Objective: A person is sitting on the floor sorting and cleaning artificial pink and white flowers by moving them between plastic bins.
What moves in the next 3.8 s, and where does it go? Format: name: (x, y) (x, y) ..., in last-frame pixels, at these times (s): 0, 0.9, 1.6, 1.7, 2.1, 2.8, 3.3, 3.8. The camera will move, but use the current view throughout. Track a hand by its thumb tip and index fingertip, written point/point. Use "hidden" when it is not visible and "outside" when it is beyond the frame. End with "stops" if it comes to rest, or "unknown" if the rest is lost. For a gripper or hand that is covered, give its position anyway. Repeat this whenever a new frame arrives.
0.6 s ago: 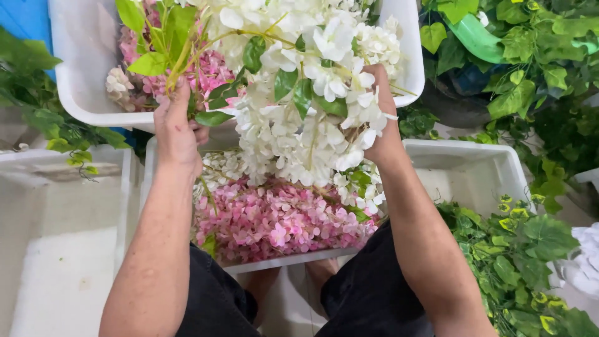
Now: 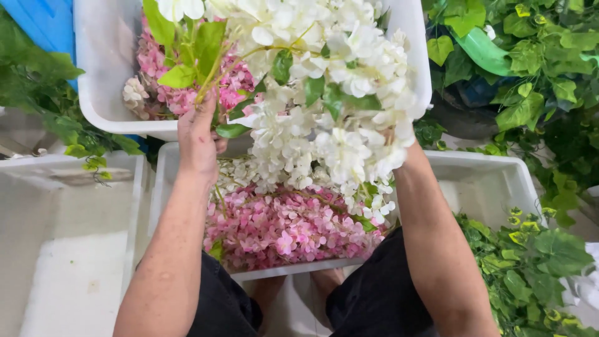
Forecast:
bunch of white artificial flowers with green leaves: (314, 75) (355, 61) (318, 55) (317, 50) (318, 61) (356, 80) (330, 94) (349, 155)
left hand: (209, 89)/(220, 121) (200, 90)/(220, 124) (210, 96)/(222, 128) (206, 95)/(218, 123) (223, 111)/(231, 131) (323, 166)/(288, 112) (242, 116)/(234, 128) (291, 168)/(293, 166)
right hand: (376, 122)/(360, 87) (375, 122)/(350, 94) (415, 77)/(417, 69) (473, 83)/(461, 54) (351, 135)/(394, 86) (340, 89)/(327, 91) (317, 151)/(332, 131) (315, 212)/(318, 196)

